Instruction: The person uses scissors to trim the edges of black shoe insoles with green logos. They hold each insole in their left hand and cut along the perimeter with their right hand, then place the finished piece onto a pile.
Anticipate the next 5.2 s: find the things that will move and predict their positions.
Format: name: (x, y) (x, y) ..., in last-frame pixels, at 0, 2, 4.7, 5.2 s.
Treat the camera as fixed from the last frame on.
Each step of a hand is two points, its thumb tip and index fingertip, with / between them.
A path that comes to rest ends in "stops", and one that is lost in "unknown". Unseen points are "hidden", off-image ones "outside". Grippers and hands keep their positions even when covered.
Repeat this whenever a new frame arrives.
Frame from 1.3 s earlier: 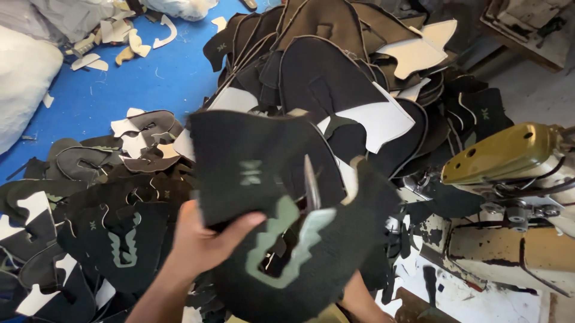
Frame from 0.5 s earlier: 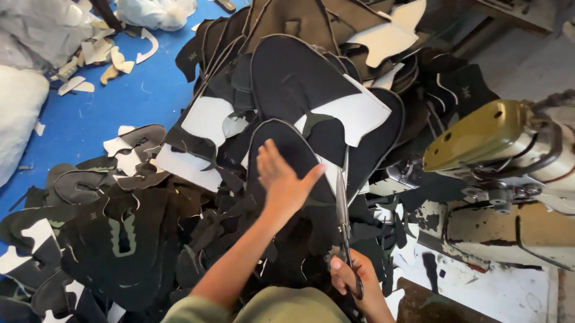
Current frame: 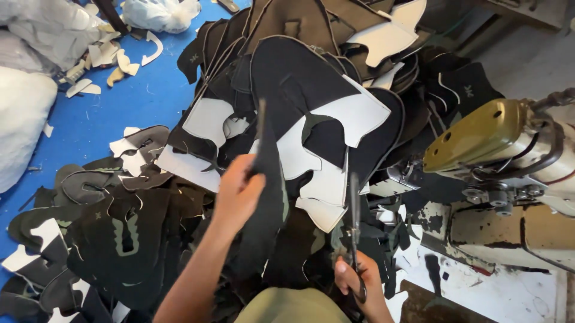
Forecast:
metal scissors: (354, 238) (329, 280) hidden hidden
black shoe piece with green trim: (268, 202) (190, 171) (234, 167) (230, 162)
left hand: (260, 178)/(262, 164) (249, 213)/(246, 199) (258, 209)/(263, 202) (252, 197)/(257, 185)
right hand: (339, 261)/(341, 273) (307, 321)/(291, 287) unknown

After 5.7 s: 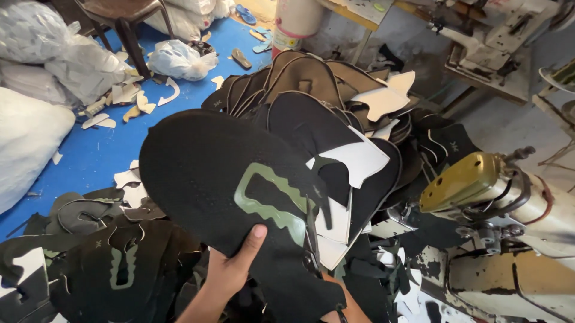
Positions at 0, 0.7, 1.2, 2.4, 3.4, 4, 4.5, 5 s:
metal scissors: (314, 260) (323, 264) hidden (321, 287) (315, 266) (311, 275) (313, 278) (315, 275)
black shoe piece with green trim: (250, 196) (265, 192) (248, 185) (210, 172) (271, 199) (281, 204) (287, 216) (288, 221)
left hand: (262, 233)/(264, 229) (267, 226)/(270, 211) (259, 222)/(261, 209) (229, 207)/(231, 194) (265, 231)/(262, 216) (255, 225)/(255, 201) (268, 239)/(269, 206) (275, 247)/(275, 218)
right hand: (316, 305)/(310, 308) (317, 286)/(307, 277) unknown

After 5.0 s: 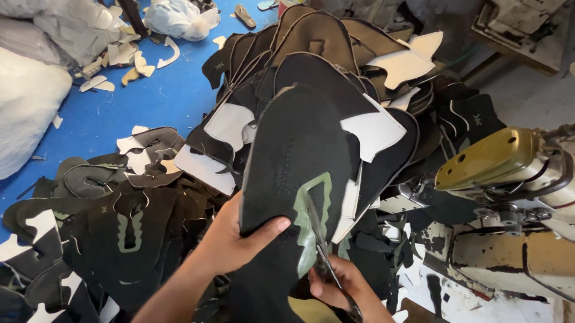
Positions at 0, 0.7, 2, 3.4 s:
metal scissors: (323, 253) (320, 256) (328, 241) (327, 229)
black shoe piece with green trim: (296, 197) (287, 200) (302, 206) (322, 221)
left hand: (283, 224)/(283, 195) (278, 210)/(278, 182) (286, 212)/(283, 185) (281, 225)/(287, 177)
right hand: (311, 287)/(319, 286) (313, 285)/(325, 290) (321, 285)/(308, 275) (339, 270)/(327, 232)

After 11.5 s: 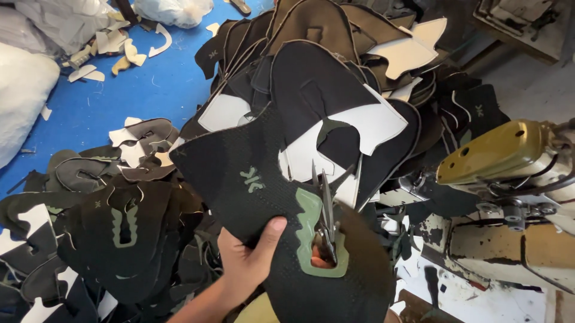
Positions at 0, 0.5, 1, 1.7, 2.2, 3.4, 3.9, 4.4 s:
metal scissors: hidden hidden hidden (318, 247) (329, 256) (336, 232) (319, 254) (319, 232)
black shoe piece with green trim: (296, 233) (302, 243) (292, 247) (114, 240) stops
black shoe piece with green trim: (322, 103) (322, 103) (322, 103) (322, 103) (332, 112) (247, 183) (264, 171) (256, 171)
left hand: (279, 222)/(278, 217) (265, 218)/(265, 215) (255, 226)/(255, 218) (151, 182)/(118, 170) (340, 70)/(329, 47) (236, 204)/(238, 188) (260, 202)/(256, 179) (275, 216)/(271, 200)

